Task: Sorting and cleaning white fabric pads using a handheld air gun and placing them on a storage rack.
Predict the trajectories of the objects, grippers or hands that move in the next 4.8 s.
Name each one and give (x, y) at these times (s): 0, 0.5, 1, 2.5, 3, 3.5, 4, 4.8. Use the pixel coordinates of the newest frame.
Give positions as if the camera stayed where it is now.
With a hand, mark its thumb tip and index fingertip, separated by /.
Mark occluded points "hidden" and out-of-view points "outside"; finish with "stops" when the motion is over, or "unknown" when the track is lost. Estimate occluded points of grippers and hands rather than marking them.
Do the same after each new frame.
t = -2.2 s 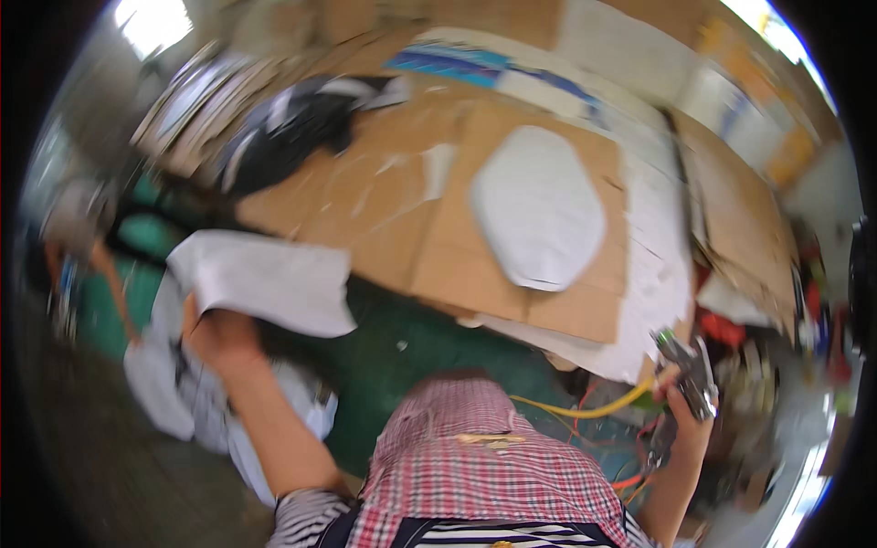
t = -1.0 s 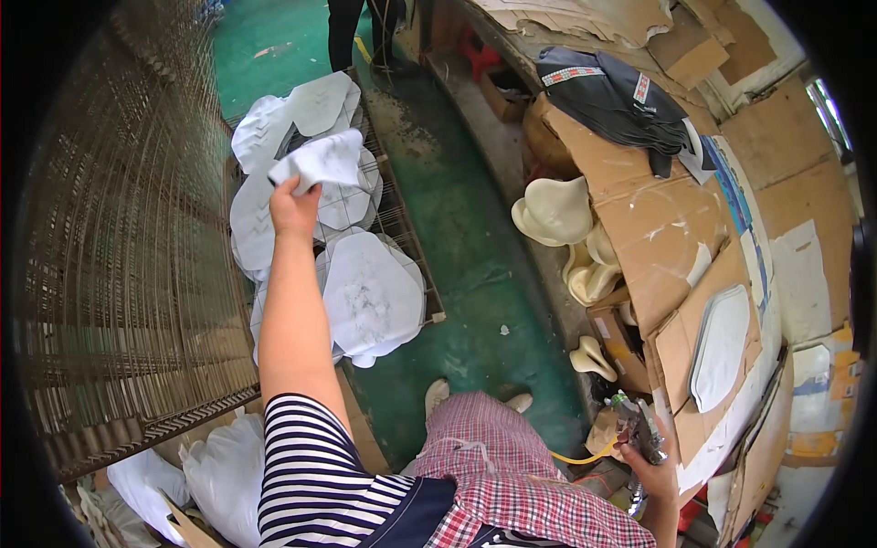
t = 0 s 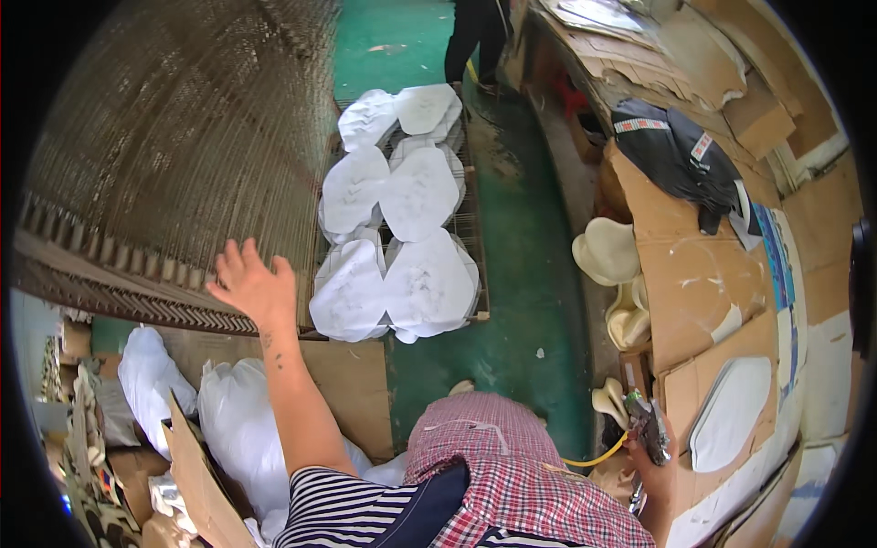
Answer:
metal spray gun with green nozzle: (648, 426) (665, 449) (677, 487) (715, 540) outside outside outside outside
white fabric pad: (730, 412) (730, 412) (730, 412) (642, 309) (682, 265) (732, 297) (715, 297) (710, 291)
wire grid rack panel: (226, 171) (224, 143) (408, 180) (405, 214) stops
left hand: (264, 262)/(244, 244) (269, 247)/(243, 225) (494, 271)/(485, 257) (588, 219)/(596, 227) (624, 191)/(627, 186) (677, 197)/(696, 214) (670, 202)/(688, 217) (666, 204)/(684, 219)
right hand: (629, 446)/(645, 411) (646, 463)/(665, 433) (662, 496)/(686, 477) (704, 536)/(719, 527) outside/(697, 542) outside outside outside/(697, 547)

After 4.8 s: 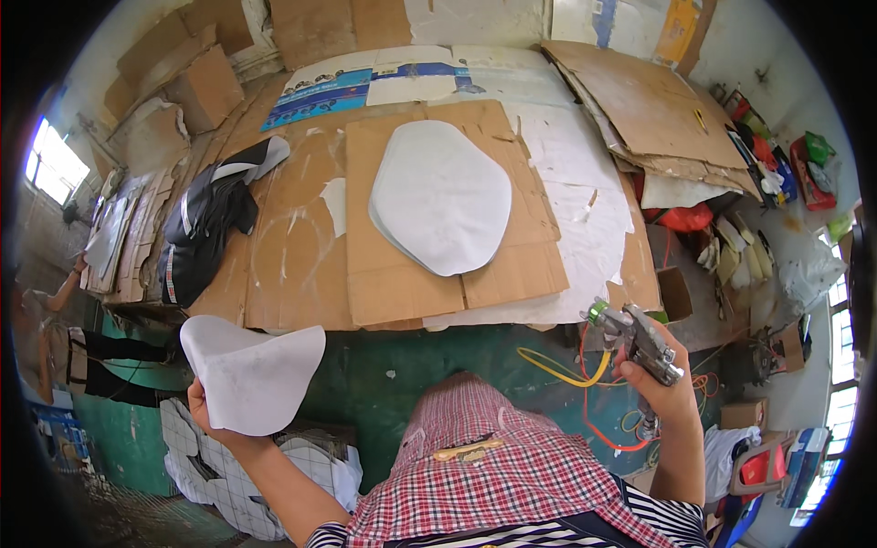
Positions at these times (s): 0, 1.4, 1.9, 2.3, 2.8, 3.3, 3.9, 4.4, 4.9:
metal spray gun with green nozzle: (639, 340) (633, 313) (507, 391) (447, 420) (481, 399) (625, 363) (554, 349) (466, 407) (445, 426)
white fabric pad: (252, 374) (259, 442) (314, 481) (307, 544) stops
white fabric pad: (441, 197) (441, 197) (441, 197) (441, 197) (441, 197) (431, 209) (336, 367) (287, 521) (289, 505)
left hand: (199, 379)/(213, 349) (213, 454)/(220, 434) (275, 502)/(270, 487) outside (356, 459)/(350, 453) (445, 260)/(436, 261) (360, 374)/(359, 356) (285, 486)/(272, 475) (339, 523)/(329, 526)
right hand: (623, 360)/(629, 314) (614, 342)/(614, 305) (516, 417)/(502, 390) (459, 442)/(443, 415) (488, 427)/(466, 385) (610, 387)/(616, 345) (551, 374)/(543, 331) (473, 431)/(455, 396) (454, 449)/(429, 411)

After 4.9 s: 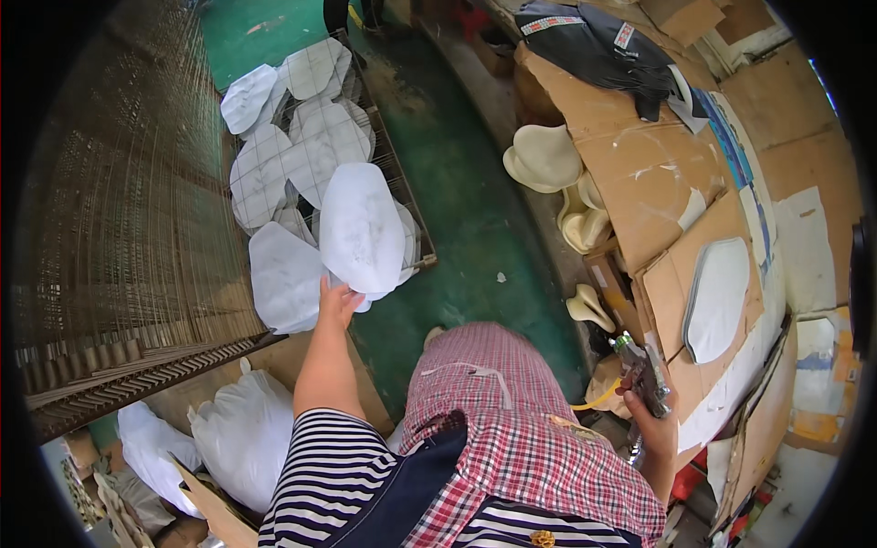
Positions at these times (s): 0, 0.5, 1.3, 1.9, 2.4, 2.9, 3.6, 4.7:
metal spray gun with green nozzle: (643, 375) (709, 426) (713, 471) (717, 460) (724, 461) (737, 433) (717, 456) (733, 452)
white fabric pad: (362, 229) (422, 212) stops
white fabric pad: (717, 299) (717, 299) (717, 299) (717, 299) (717, 299) (717, 299) (720, 278) (723, 277)
left hand: (345, 289)/(327, 277) (451, 278)/(443, 254) (495, 266)/(495, 240) (500, 254)/(499, 239) (568, 226)/(568, 216) (635, 245)/(635, 240) (662, 261)/(659, 250) (664, 280)/(662, 272)
right hand: (627, 393)/(642, 355) (695, 431)/(714, 411) (706, 466)/(719, 454) (709, 458)/(723, 444) (714, 461)/(727, 449) (728, 431)/(738, 420) (708, 461)/(721, 444) (722, 455)/(735, 439)

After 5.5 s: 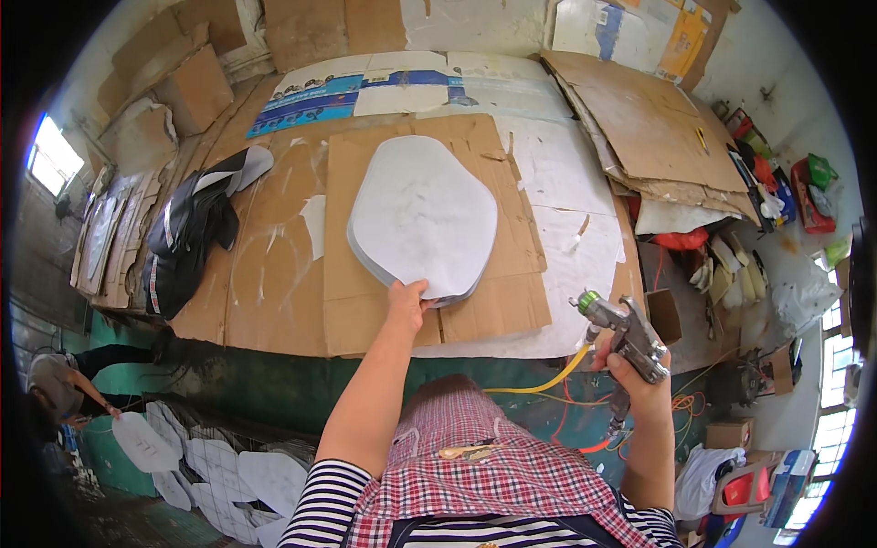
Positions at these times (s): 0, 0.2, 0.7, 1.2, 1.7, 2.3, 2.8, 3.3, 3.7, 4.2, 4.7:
metal spray gun with green nozzle: (628, 333) (637, 364) (645, 341) (630, 348) (628, 342) (625, 388) (635, 361) (615, 341) (637, 358) (634, 348) (641, 357)
white fabric pad: (422, 218) (377, 253) (214, 360) (222, 350) (221, 363) (228, 344) (224, 338) (229, 338) (224, 349) (236, 336) (235, 362)
left hand: (424, 278)/(417, 271) (313, 270)/(314, 244) (144, 367)/(168, 301) (133, 359)/(135, 316) (144, 361)/(144, 321) (146, 338)/(150, 307) (145, 355)/(144, 313) (151, 357)/(152, 318) (154, 365)/(151, 317) (155, 362)/(154, 315) (156, 381)/(153, 341)
right hand: (610, 364)/(614, 324) (622, 392)/(626, 341) (626, 368)/(632, 329) (609, 384)/(615, 339) (609, 376)/(614, 330) (614, 416)/(620, 364) (613, 401)/(623, 347) (598, 375)/(603, 327) (617, 381)/(622, 344) (614, 380)/(618, 333) (620, 383)/(625, 343)

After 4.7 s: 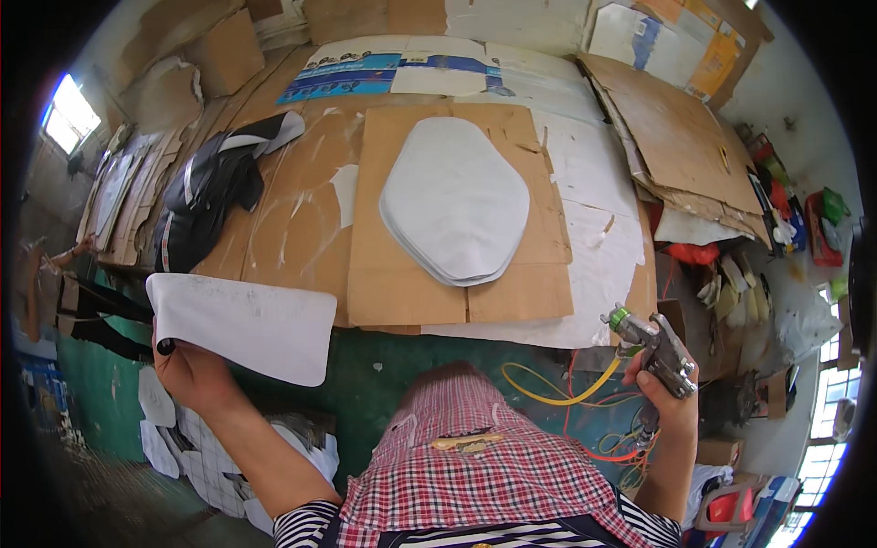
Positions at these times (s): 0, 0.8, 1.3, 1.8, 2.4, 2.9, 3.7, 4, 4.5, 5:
metal spray gun with green nozzle: (659, 349) (535, 389) (414, 446) (364, 456) (378, 443) (499, 390) (568, 355) (494, 364) (388, 423) (368, 432)
white fabric pad: (244, 326) (264, 434) (242, 495) (250, 498) (218, 507) stops
white fabric pad: (454, 200) (454, 200) (454, 200) (454, 200) (454, 200) (454, 200) (416, 269) (347, 431) (262, 529) (218, 511)
left hand: (160, 339)/(161, 295) (217, 468)/(210, 456) (228, 503)/(224, 498) (228, 514)/(224, 508) (278, 546)/(280, 545) (352, 339)/(349, 331) (369, 331)/(364, 335) (341, 468)/(329, 441) (288, 516)/(272, 497) (245, 508)/(228, 486)
right hand: (639, 373)/(644, 335) (538, 417)/(532, 388) (420, 471)/(413, 434) (374, 478)/(357, 444) (392, 465)/(369, 433) (500, 419)/(492, 377) (560, 382)/(559, 344) (499, 389)/(483, 353) (402, 447)/(379, 420) (375, 459)/(353, 419)

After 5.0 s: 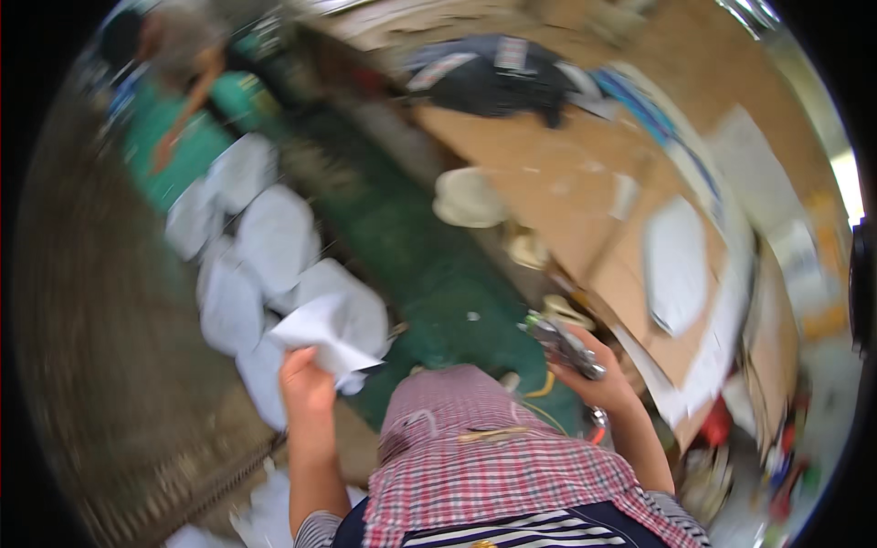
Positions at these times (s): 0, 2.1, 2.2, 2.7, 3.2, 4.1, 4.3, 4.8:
metal spray gun with green nozzle: (566, 347) (718, 377) (726, 370) (727, 389) (719, 402) (703, 386) (662, 387) (613, 375)
white fabric pad: (323, 337) (533, 211) (527, 212) (514, 206) (537, 210) (430, 327) (351, 363) (259, 412)
left hand: (309, 352)/(302, 317) (430, 182)/(439, 163) (425, 187)/(429, 162) (416, 174)/(424, 152) (422, 177)/(436, 158) (347, 326)/(344, 303) (317, 342)/(309, 326) (269, 440)/(255, 428)
right hand: (553, 373)/(556, 330) (704, 386)/(713, 366) (713, 375)/(721, 359) (711, 396)/(722, 377) (708, 410)/(719, 388) (690, 403)/(691, 388) (656, 405)/(655, 381) (607, 402)/(606, 363)

